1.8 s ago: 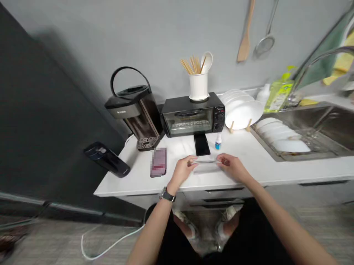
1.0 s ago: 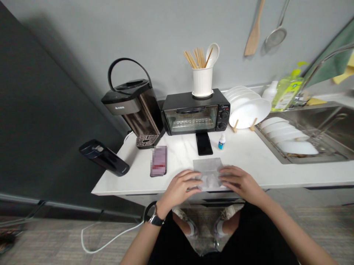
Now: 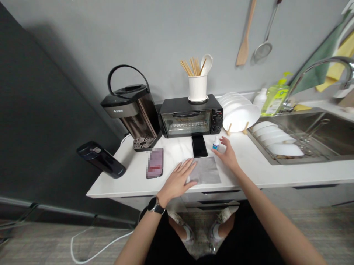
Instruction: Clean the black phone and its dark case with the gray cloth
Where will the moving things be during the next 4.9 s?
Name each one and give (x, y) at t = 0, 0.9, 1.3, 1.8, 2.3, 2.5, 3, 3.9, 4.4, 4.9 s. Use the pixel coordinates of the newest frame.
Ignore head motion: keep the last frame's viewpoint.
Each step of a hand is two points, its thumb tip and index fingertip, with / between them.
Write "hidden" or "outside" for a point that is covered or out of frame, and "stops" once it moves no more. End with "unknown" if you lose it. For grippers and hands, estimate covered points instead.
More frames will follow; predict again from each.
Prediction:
small white and blue spray bottle: (216, 144) (228, 171) (237, 191) (229, 170) (216, 163) (210, 164) hidden hidden (227, 161) (230, 140)
left hand: (196, 183)/(197, 163) (190, 237)/(180, 237) (190, 167)/(190, 170) (189, 164)/(190, 168) (189, 164)/(190, 168) (189, 164)/(190, 167) (189, 164)/(190, 168) (203, 179)/(197, 182) (205, 176)/(205, 170) (201, 169)/(200, 157)

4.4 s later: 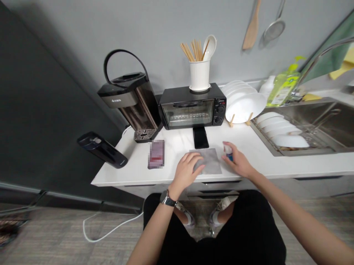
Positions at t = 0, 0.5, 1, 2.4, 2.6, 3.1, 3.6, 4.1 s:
small white and blue spray bottle: (228, 152) (232, 131) stops
black phone: (200, 137) (200, 137) (200, 133) (212, 180) (218, 186) (210, 176) (205, 136) (203, 138)
dark translucent phone case: (200, 137) (200, 137) (200, 133) (213, 181) (222, 186) (226, 179) (222, 182) (220, 169)
left hand: (205, 167)/(205, 161) (201, 160)/(201, 148) (203, 142)/(196, 133) (204, 195)/(202, 165) (211, 205)/(205, 167) (211, 190)/(202, 163) (204, 145)/(202, 130) (209, 157)/(208, 138)
right hand: (223, 156)/(221, 143) (225, 134)/(228, 128) (240, 150)/(246, 142) (229, 170)/(217, 160) (235, 172)/(221, 160) (231, 165)/(222, 161) (240, 173)/(236, 168) (236, 161)/(232, 156)

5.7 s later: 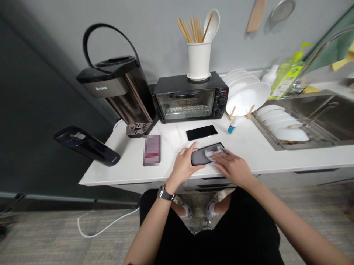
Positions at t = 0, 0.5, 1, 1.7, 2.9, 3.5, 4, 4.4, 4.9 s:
gray cleaning cloth: (213, 154) (209, 154) (205, 156) (218, 150) (217, 149) (216, 149) (218, 148) (214, 153) (210, 159)
right hand: (212, 166)/(208, 156) (207, 172)/(204, 162) (198, 174)/(197, 163) (214, 163)/(212, 155) (211, 158)/(212, 148) (207, 159)/(209, 148) (208, 160)/(211, 147) (211, 164)/(209, 154) (207, 170)/(205, 161)

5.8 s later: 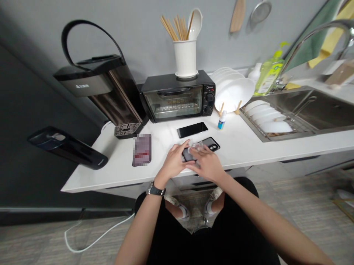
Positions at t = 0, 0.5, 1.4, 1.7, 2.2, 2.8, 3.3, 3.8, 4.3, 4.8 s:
gray cleaning cloth: (194, 148) (197, 148) (208, 144) (191, 154) (191, 150) (189, 152) (191, 150) (191, 149) (197, 144) (201, 141)
right hand: (186, 168)/(189, 152) (190, 164)/(194, 150) (205, 154)/(204, 146) (182, 169)/(185, 155) (184, 164)/(187, 153) (182, 169)/(185, 155) (186, 164)/(188, 152) (186, 163)/(189, 151) (188, 161)/(192, 147) (192, 159)/(194, 145)

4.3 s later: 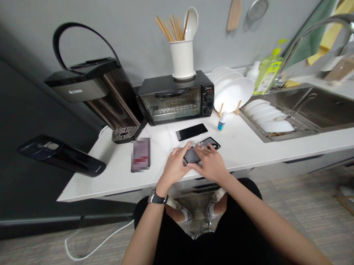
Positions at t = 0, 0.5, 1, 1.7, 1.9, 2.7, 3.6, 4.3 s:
gray cleaning cloth: (197, 146) (201, 143) (202, 143) (190, 158) (210, 144) (190, 158) (191, 156) (201, 154)
right hand: (189, 165)/(193, 150) (193, 163)/(195, 148) (195, 162)/(196, 150) (189, 174)/(188, 161) (206, 156)/(204, 146) (190, 167)/(187, 160) (190, 164)/(188, 157) (201, 162)/(197, 155)

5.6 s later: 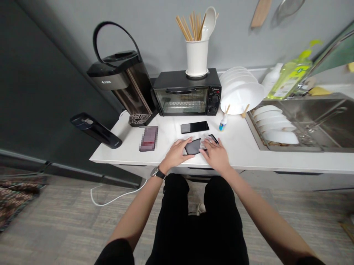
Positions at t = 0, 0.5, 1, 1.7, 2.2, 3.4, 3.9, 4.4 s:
gray cleaning cloth: (205, 142) (208, 142) (206, 142) (188, 150) (190, 150) (187, 151) (210, 144) (189, 152)
right hand: (200, 150)/(201, 143) (202, 150)/(202, 141) (199, 151)/(201, 142) (187, 160)/(186, 152) (190, 160)/(189, 151) (192, 156)/(191, 150) (198, 151)/(197, 145) (192, 157)/(189, 152)

